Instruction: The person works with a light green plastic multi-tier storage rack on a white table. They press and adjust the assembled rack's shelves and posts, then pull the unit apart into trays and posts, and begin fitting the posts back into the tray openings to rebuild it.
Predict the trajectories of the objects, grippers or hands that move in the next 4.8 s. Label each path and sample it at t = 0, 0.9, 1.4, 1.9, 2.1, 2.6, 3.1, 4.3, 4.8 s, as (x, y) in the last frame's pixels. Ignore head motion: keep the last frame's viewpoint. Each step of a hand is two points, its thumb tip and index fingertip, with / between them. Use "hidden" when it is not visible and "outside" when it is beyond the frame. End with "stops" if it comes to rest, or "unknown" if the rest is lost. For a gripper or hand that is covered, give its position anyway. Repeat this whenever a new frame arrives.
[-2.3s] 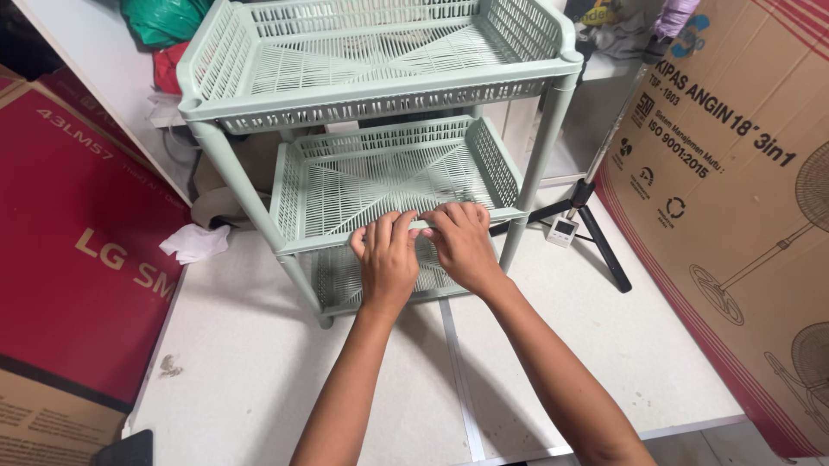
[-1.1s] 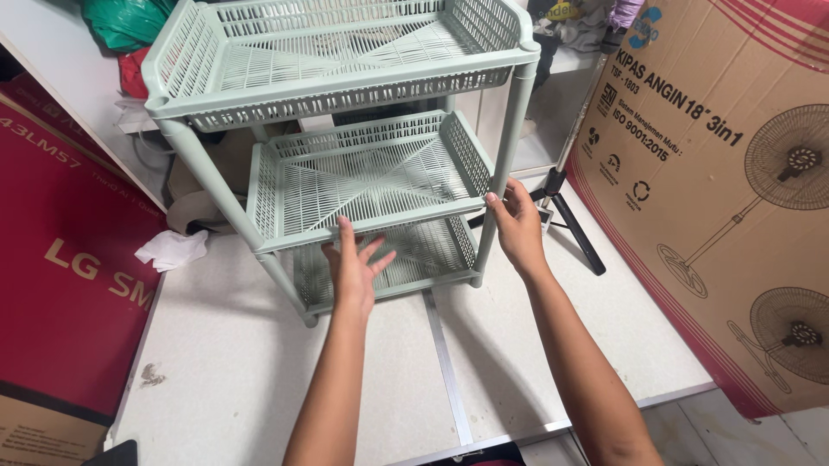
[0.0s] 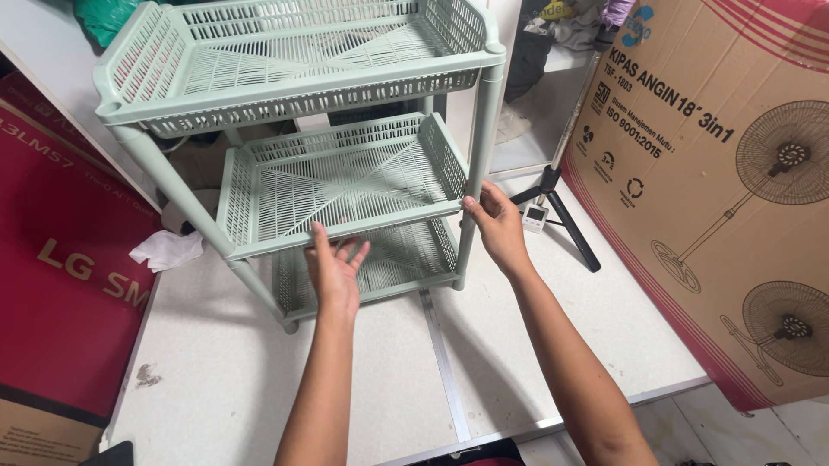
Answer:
light green three-tier plastic rack: (330, 158) (326, 161) (329, 159) (329, 168) (325, 173) (324, 172) (315, 176) (283, 183) (282, 185)
left hand: (315, 223)/(325, 226) (353, 215)/(366, 214) (458, 256)/(455, 258) (479, 93)/(464, 49) (474, 97)/(460, 66) (467, 100)/(473, 74) (462, 109)/(460, 84) (320, 145)/(301, 141) (319, 156)/(310, 166)
right hand: (466, 199)/(466, 178) (461, 202)/(461, 185) (486, 171)/(485, 160) (482, 122)/(457, 119) (483, 106)/(449, 121) (469, 105)/(436, 105) (463, 108)/(424, 136) (336, 167)/(301, 192) (339, 168)/(343, 189)

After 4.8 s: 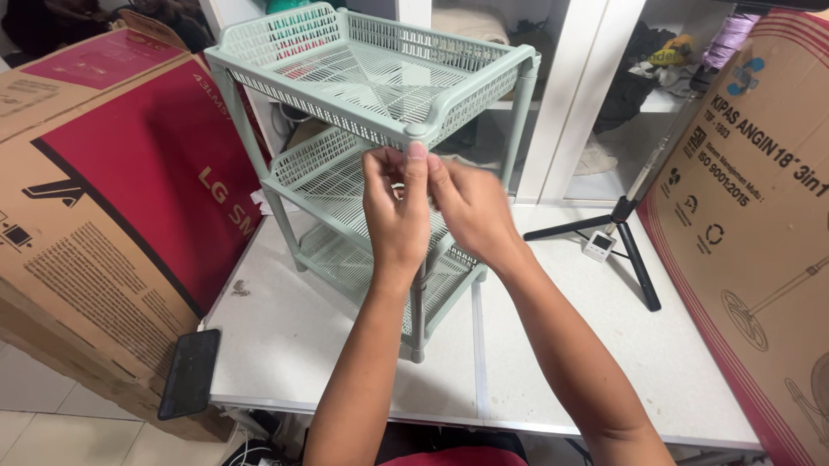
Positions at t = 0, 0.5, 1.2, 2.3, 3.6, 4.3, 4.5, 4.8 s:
light green three-tier plastic rack: (378, 175) (382, 169) (381, 164) (377, 167) (418, 176) (403, 177) (398, 181) (377, 187)
left hand: (418, 149)/(408, 158) (426, 149)/(405, 123) (417, 136)/(444, 158) (399, 125)/(426, 157) (325, 130)/(366, 167) (265, 126)/(313, 160) (266, 125)/(274, 135) (385, 161)/(378, 153)
right hand: (431, 166)/(428, 187) (435, 137)/(425, 102) (429, 125)/(416, 101) (409, 116)/(399, 92) (579, 98)/(579, 92) (543, 124)/(500, 156) (533, 122)/(493, 165) (497, 130)/(455, 163)

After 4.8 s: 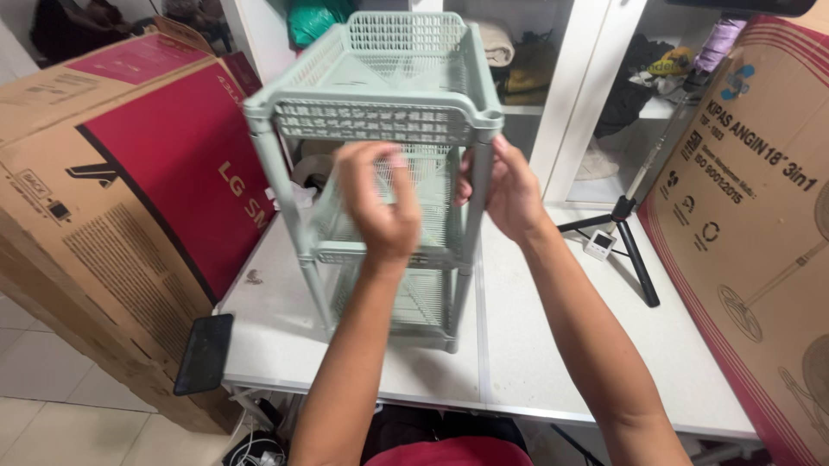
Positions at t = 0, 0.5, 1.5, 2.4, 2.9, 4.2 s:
light green three-tier plastic rack: (386, 188) (372, 188) (387, 186) (385, 186) (382, 184) (405, 179)
left hand: (398, 157)/(392, 149) (455, 132)/(461, 144) (480, 141)/(489, 171) (483, 138)/(477, 175) (479, 141)/(476, 172) (513, 140)/(524, 147)
right hand: (502, 133)/(462, 164) (490, 130)/(440, 151) (518, 126)/(471, 161) (517, 131)/(480, 174) (514, 133)/(472, 167) (553, 127)/(498, 157)

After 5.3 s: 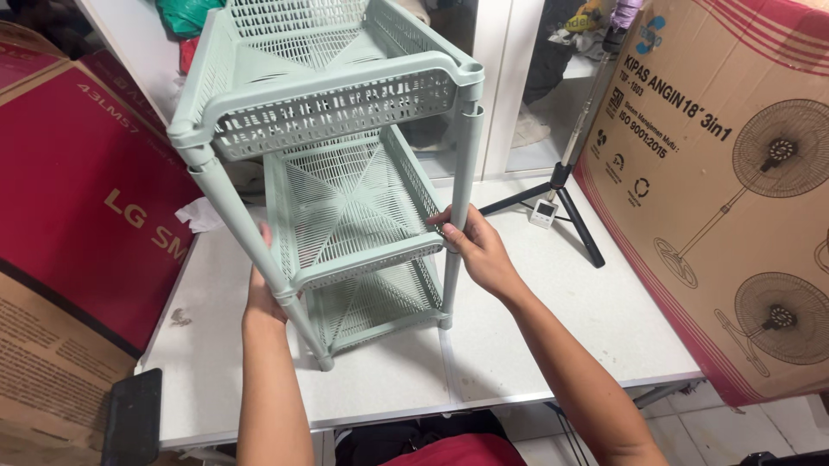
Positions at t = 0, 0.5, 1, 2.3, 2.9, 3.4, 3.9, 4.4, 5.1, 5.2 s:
light green three-tier plastic rack: (347, 181) (353, 172) (331, 164) (355, 174) (358, 169) (369, 169) (357, 175) (358, 199) (421, 221) (430, 224)
left hand: (264, 225)/(296, 224) (333, 250)/(336, 246) (370, 232)/(351, 227) (345, 230)/(340, 221) (320, 229)/(326, 222) (345, 238)/(344, 228) (356, 250)/(348, 238) (378, 268)/(349, 277) (357, 378)/(362, 378) (354, 356)/(349, 341)
right hand: (446, 226)/(440, 219) (492, 196)/(496, 175) (421, 262)/(429, 226) (488, 215)/(499, 185) (495, 193)/(503, 177) (494, 199)/(522, 163) (471, 226)/(490, 187) (439, 280)/(439, 244) (456, 271)/(495, 246) (459, 268)/(501, 249)

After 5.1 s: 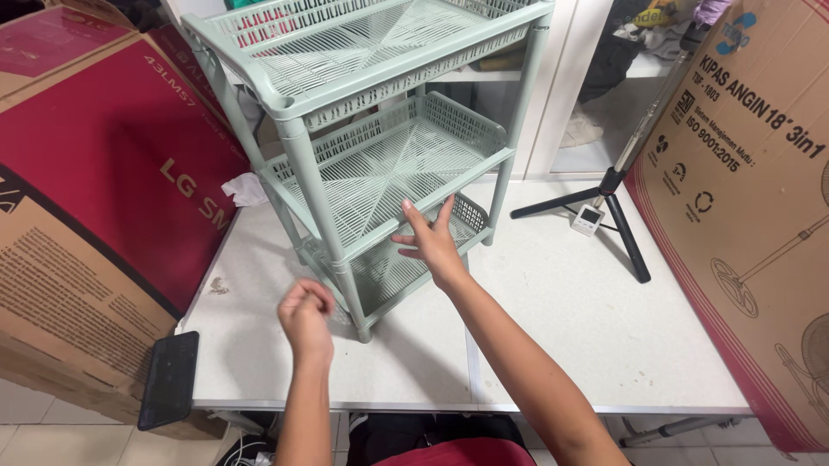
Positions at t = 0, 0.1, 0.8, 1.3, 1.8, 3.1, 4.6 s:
light green three-tier plastic rack: (378, 158) (394, 167) (434, 205) (401, 208) (404, 211) (402, 213) (406, 207)
left hand: (322, 298)/(325, 297) (323, 280)/(321, 268) (412, 269)/(400, 250) (392, 267)/(381, 256) (387, 268)/(376, 263) (403, 199)/(435, 209) (412, 200)/(431, 221)
right hand: (410, 209)/(459, 199) (421, 212)/(469, 205) (473, 234)/(477, 218) (448, 232)/(454, 215) (455, 220)/(483, 208) (433, 191)/(407, 224) (444, 187)/(438, 214)

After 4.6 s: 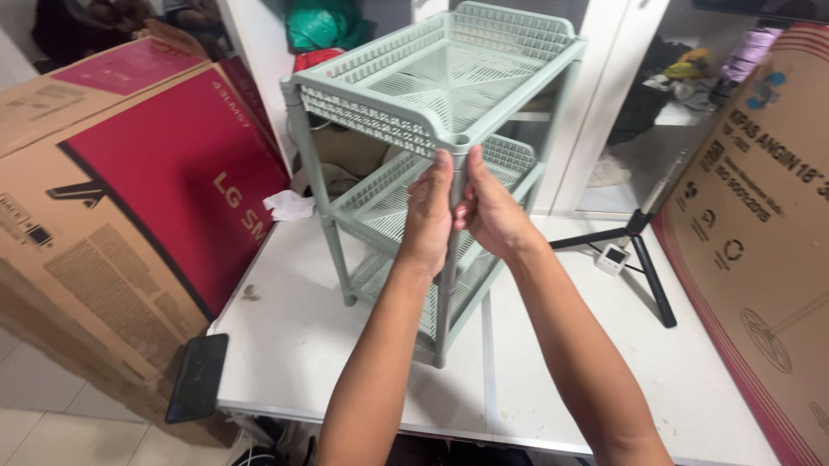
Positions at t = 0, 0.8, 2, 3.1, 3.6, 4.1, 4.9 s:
light green three-tier plastic rack: (430, 179) (427, 179) (433, 179) (421, 181) (412, 183) (415, 185) (457, 179)
left hand: (440, 154)/(464, 191) (431, 150)/(456, 193) (469, 155)/(472, 122) (406, 182)/(390, 128) (334, 224)/(301, 240) (363, 239)/(377, 234) (460, 246)/(431, 252)
right hand: (485, 152)/(473, 192) (478, 146)/(469, 191) (487, 143)/(437, 144) (443, 200)/(421, 201) (413, 238)/(416, 252) (423, 243)/(427, 261) (553, 201)/(548, 206)

